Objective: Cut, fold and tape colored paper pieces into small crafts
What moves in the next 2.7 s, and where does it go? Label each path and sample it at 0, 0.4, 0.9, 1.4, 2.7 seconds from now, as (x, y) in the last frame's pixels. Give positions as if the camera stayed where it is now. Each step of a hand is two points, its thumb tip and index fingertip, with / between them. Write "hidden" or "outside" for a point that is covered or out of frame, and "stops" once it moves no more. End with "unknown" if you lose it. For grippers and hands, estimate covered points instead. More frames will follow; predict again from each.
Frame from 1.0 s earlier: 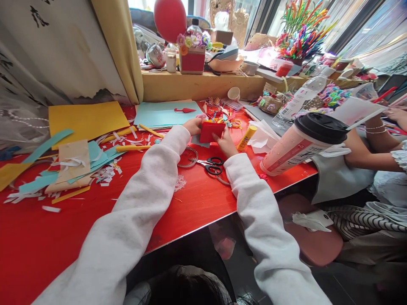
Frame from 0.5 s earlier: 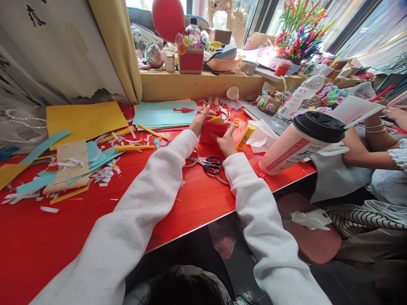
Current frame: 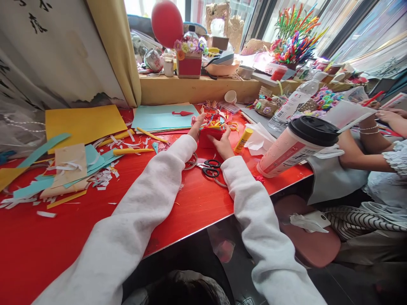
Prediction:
left hand: (204, 114)/(208, 115) (214, 132)/(218, 122) (210, 136)/(211, 120) (205, 136)/(212, 121) (208, 137)/(217, 125)
right hand: (209, 136)/(224, 123) (207, 137)/(217, 131) unknown

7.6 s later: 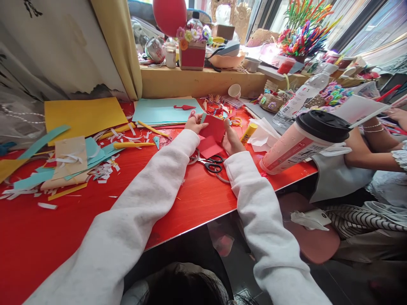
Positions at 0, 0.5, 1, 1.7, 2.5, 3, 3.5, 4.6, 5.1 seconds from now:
left hand: (210, 124)/(207, 116) (208, 127)/(209, 121) (204, 115)/(204, 118) (206, 117)/(206, 117) (198, 116)/(202, 115) (200, 117)/(204, 117) unknown
right hand: (224, 120)/(216, 122) (216, 132)/(221, 121) (216, 132)/(218, 125) (218, 131)/(221, 126) (219, 132)/(220, 127) (217, 135)/(217, 128) (217, 135)/(218, 131) (215, 135)/(213, 132) (215, 135)/(215, 120)

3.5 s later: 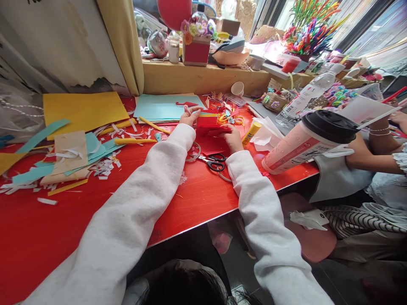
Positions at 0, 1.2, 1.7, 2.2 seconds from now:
right hand: (220, 133)/(221, 129) (218, 133)/(216, 130) (217, 134)/(218, 118) (216, 133)/(219, 114)

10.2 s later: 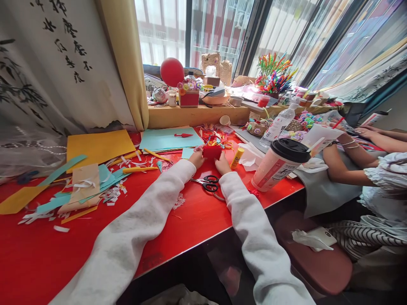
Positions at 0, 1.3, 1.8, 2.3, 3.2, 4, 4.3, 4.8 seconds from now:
small pink paper scrap: hidden hidden hidden hidden (200, 148) (202, 148) (200, 148) (208, 157)
right hand: (214, 158)/(217, 150) (214, 156)/(218, 146) (215, 157)/(218, 152) (213, 158)/(215, 147) (221, 148)/(222, 145) (215, 157)/(219, 151) (218, 155)/(220, 149) (220, 157)/(223, 150)

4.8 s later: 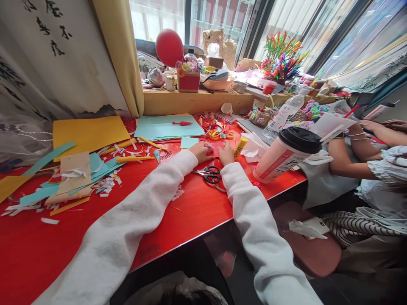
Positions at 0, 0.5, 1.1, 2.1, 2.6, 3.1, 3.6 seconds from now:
small pink paper scrap: (208, 147) (179, 102) (208, 202) (103, 154) (105, 146) hidden hidden
left hand: (213, 158)/(212, 152) (195, 114)/(194, 114) (212, 222)/(221, 205) (120, 165)/(122, 156) (119, 155)/(122, 154) unknown
right hand: (220, 147)/(224, 140) (221, 139)/(219, 132) (215, 139)/(212, 136) (220, 133)/(217, 129) (174, 150)/(174, 153) (160, 150)/(158, 147) (157, 158)/(155, 155)

